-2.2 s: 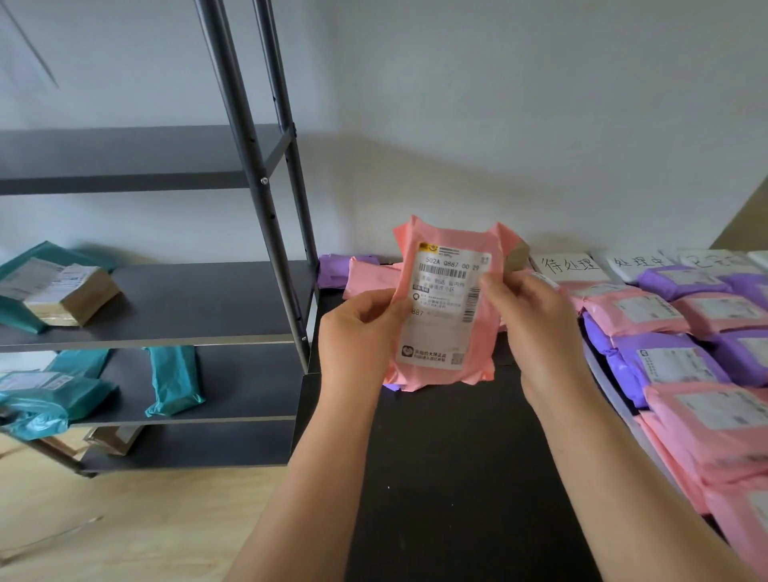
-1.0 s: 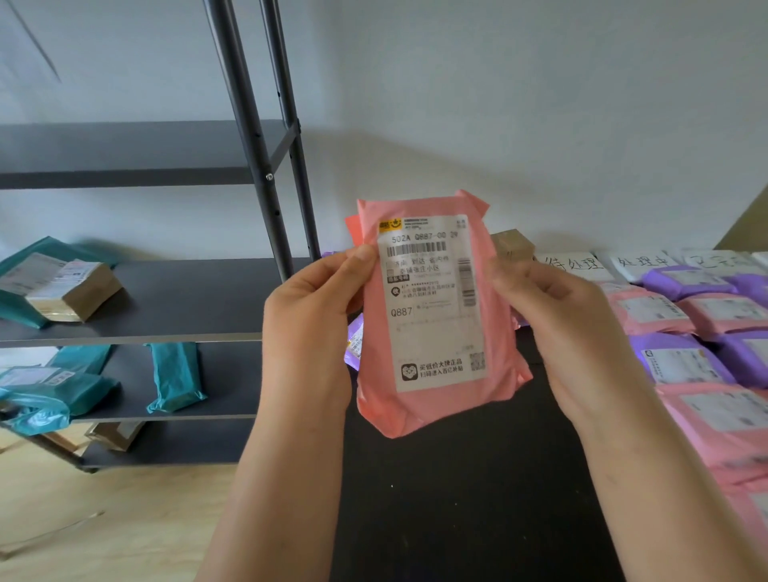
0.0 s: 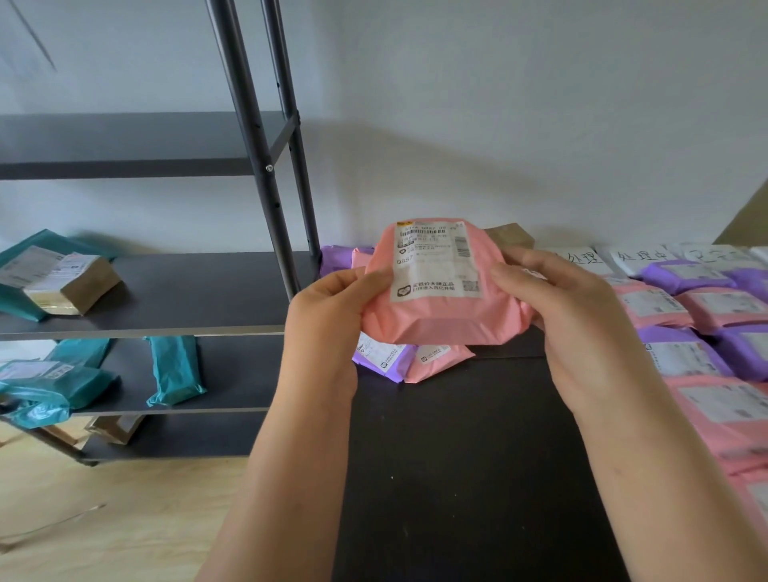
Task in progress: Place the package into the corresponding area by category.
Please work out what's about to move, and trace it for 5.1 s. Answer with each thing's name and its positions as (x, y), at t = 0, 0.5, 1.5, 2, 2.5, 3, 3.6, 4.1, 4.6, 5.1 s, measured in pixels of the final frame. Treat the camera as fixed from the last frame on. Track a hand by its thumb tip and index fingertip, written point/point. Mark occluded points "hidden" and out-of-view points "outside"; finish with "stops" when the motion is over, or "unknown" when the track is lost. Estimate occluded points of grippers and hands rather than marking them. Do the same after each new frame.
pink mailer package: (442, 281) (445, 297) (512, 353) (607, 389) (714, 399) (681, 371) (642, 363) (662, 353) (676, 356) (676, 356)
left hand: (388, 275)/(392, 285) (390, 288)/(393, 296) (484, 313)/(495, 309) (625, 340)/(640, 337) (754, 412)/(715, 390) (715, 369)/(701, 363) (675, 361)/(667, 354) (700, 380)/(658, 353) (617, 394)/(574, 364) (421, 371)/(400, 355)
right hand: (492, 267)/(487, 250) (494, 284)/(496, 259) (610, 345)/(610, 337) outside/(760, 393) outside outside (749, 364)/(738, 363) outside/(764, 349) (695, 385)/(683, 358) (498, 360)/(492, 340)

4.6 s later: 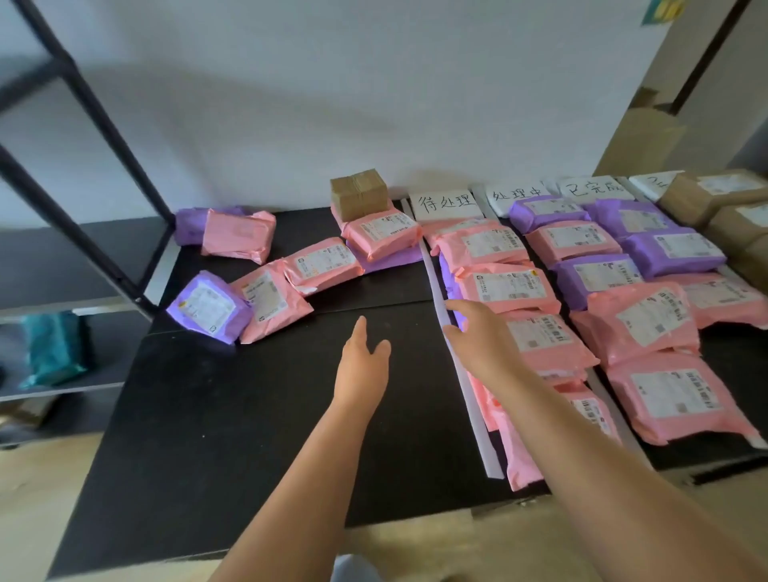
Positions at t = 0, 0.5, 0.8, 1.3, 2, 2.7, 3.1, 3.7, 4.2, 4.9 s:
purple mailer package: (209, 307) (209, 307) (209, 307) (213, 309) (201, 305) (125, 237) (101, 228) (39, 226) (42, 251) (82, 208)
left hand: (381, 338)/(353, 312) (205, 333)/(195, 319) (183, 326)/(176, 316) (184, 325)/(189, 323) (159, 287)/(160, 289) (30, 209)/(40, 206) outside outside outside outside
right hand: (445, 322)/(445, 297) (279, 315)/(282, 295) (241, 312)/(246, 297) (226, 303)/(239, 289) (213, 301)/(212, 299) (129, 207)/(138, 194) (74, 179)/(77, 185) outside outside (61, 117)/(71, 144)

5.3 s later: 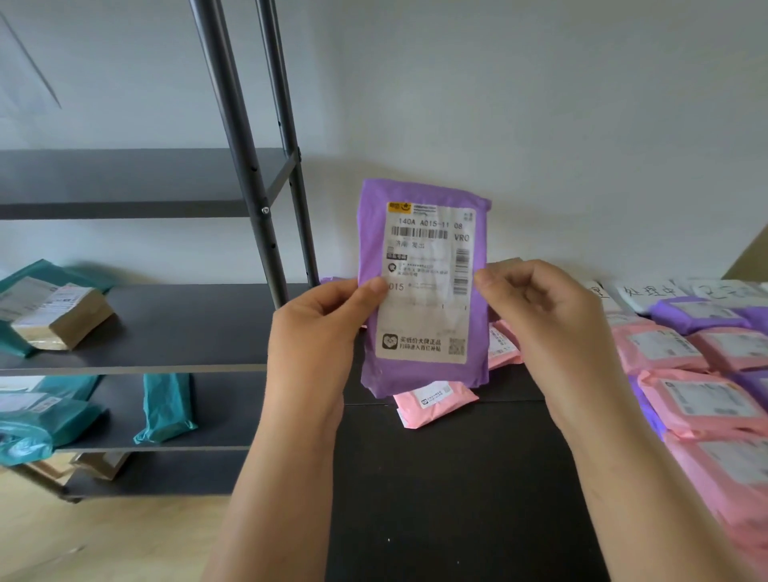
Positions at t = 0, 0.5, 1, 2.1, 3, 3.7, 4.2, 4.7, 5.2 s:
purple mailer package: (425, 287) (417, 262) (431, 269) (427, 332) (566, 394) (751, 434) outside outside outside
left hand: (382, 276)/(391, 285) (366, 268)/(375, 276) (369, 268)/(384, 292) (391, 314)/(399, 322) (571, 368)/(585, 368) (755, 437)/(704, 412) outside/(759, 508) outside outside/(738, 524)
right hand: (480, 270)/(486, 295) (479, 293)/(482, 314) (491, 270)/(493, 297) (472, 331)/(483, 357) (681, 371)/(680, 369) outside outside outside outside

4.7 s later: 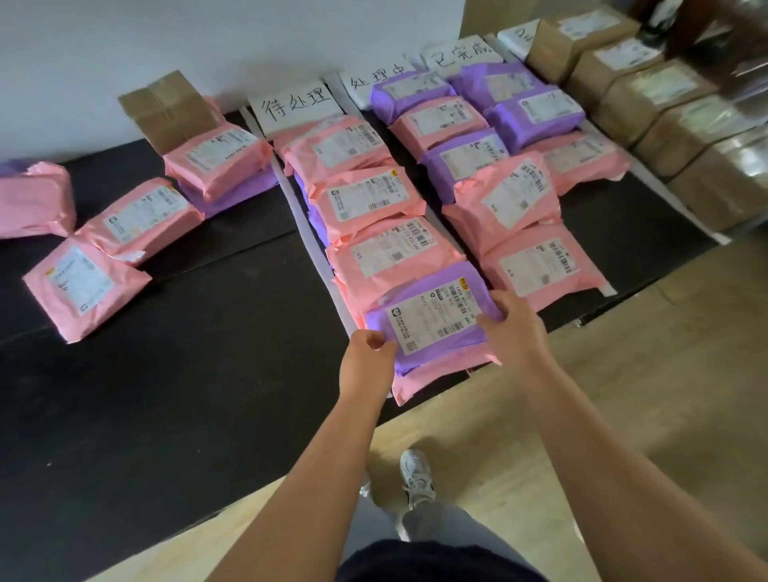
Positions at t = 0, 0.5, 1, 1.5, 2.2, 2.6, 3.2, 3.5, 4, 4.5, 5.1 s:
purple mailer package: (433, 316) (450, 312) stops
flat pink mailer package: (83, 282) (83, 282) (83, 282) (83, 282) (75, 291) (41, 308) outside outside outside outside outside
left hand: (388, 340)/(386, 342) (362, 331)/(344, 318) (184, 339)/(167, 326) (21, 351)/(25, 334) (49, 337)/(55, 325) (9, 348)/outside outside outside outside outside unknown
right hand: (483, 318)/(479, 307) (468, 274)/(471, 254) (299, 269)/(292, 257) (116, 296)/(124, 276) (99, 279)/(123, 287) (76, 291)/(73, 292) (62, 275)/(43, 274) (60, 277)/(23, 277) outside outside outside

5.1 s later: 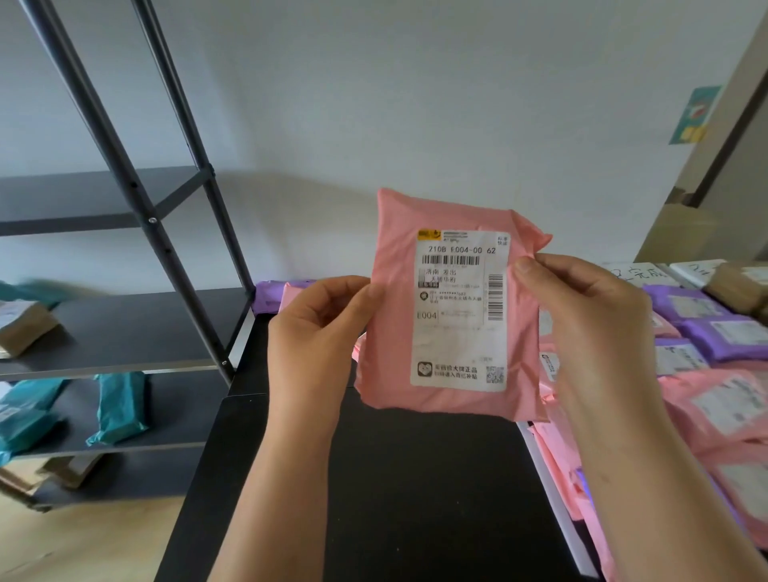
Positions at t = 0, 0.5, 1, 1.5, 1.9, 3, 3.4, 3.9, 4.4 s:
flat pink mailer package: (454, 307) (463, 295) (464, 309) (469, 306) (481, 281) (426, 331) (429, 328) (505, 392) (641, 497)
left hand: (379, 286)/(375, 284) (384, 283)/(375, 277) (369, 227)/(371, 263) (372, 226)/(375, 257) (413, 287)/(400, 285) (363, 322)/(358, 331) (373, 330)/(371, 328) (452, 365)/(454, 364) (660, 456)/(673, 456)
right hand: (521, 264)/(511, 267) (533, 251)/(524, 252) (539, 253)/(536, 246) (541, 245)/(537, 242) (553, 235)/(546, 234) (464, 316)/(466, 325) (468, 331)/(464, 342) (584, 385)/(599, 358) outside

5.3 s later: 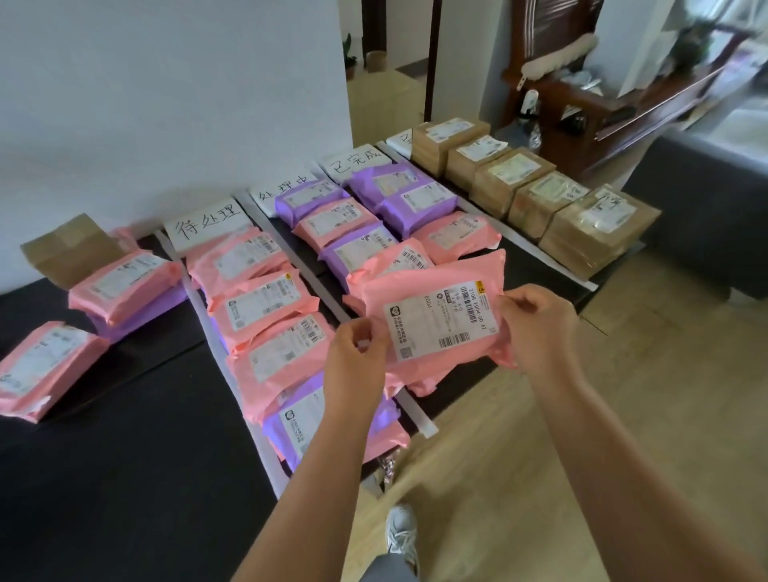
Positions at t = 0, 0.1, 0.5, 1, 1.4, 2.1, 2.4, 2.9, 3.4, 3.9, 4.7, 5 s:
flat pink mailer package: (437, 320) (430, 301) (389, 257) (358, 234) (362, 243) stops
pink mailer package with orange writing: (43, 366) (43, 366) (43, 366) (43, 366) (43, 366) (43, 366) (43, 366) (43, 366) (43, 366) (48, 362) outside outside
left hand: (379, 317)/(375, 320) (374, 292)/(371, 297) (344, 251)/(349, 244) (336, 236)/(335, 234) (347, 248)/(339, 241) (236, 355)/(219, 339) (57, 508)/(23, 493) outside outside outside outside outside
right hand: (498, 301)/(496, 308) (491, 279)/(485, 285) (429, 225)/(425, 222) (393, 204)/(386, 207) (396, 218)/(389, 212) (286, 305)/(279, 278) (152, 434)/(147, 393) (30, 443)/(37, 406) (24, 404)/(43, 382) (53, 382)/(64, 385) outside outside

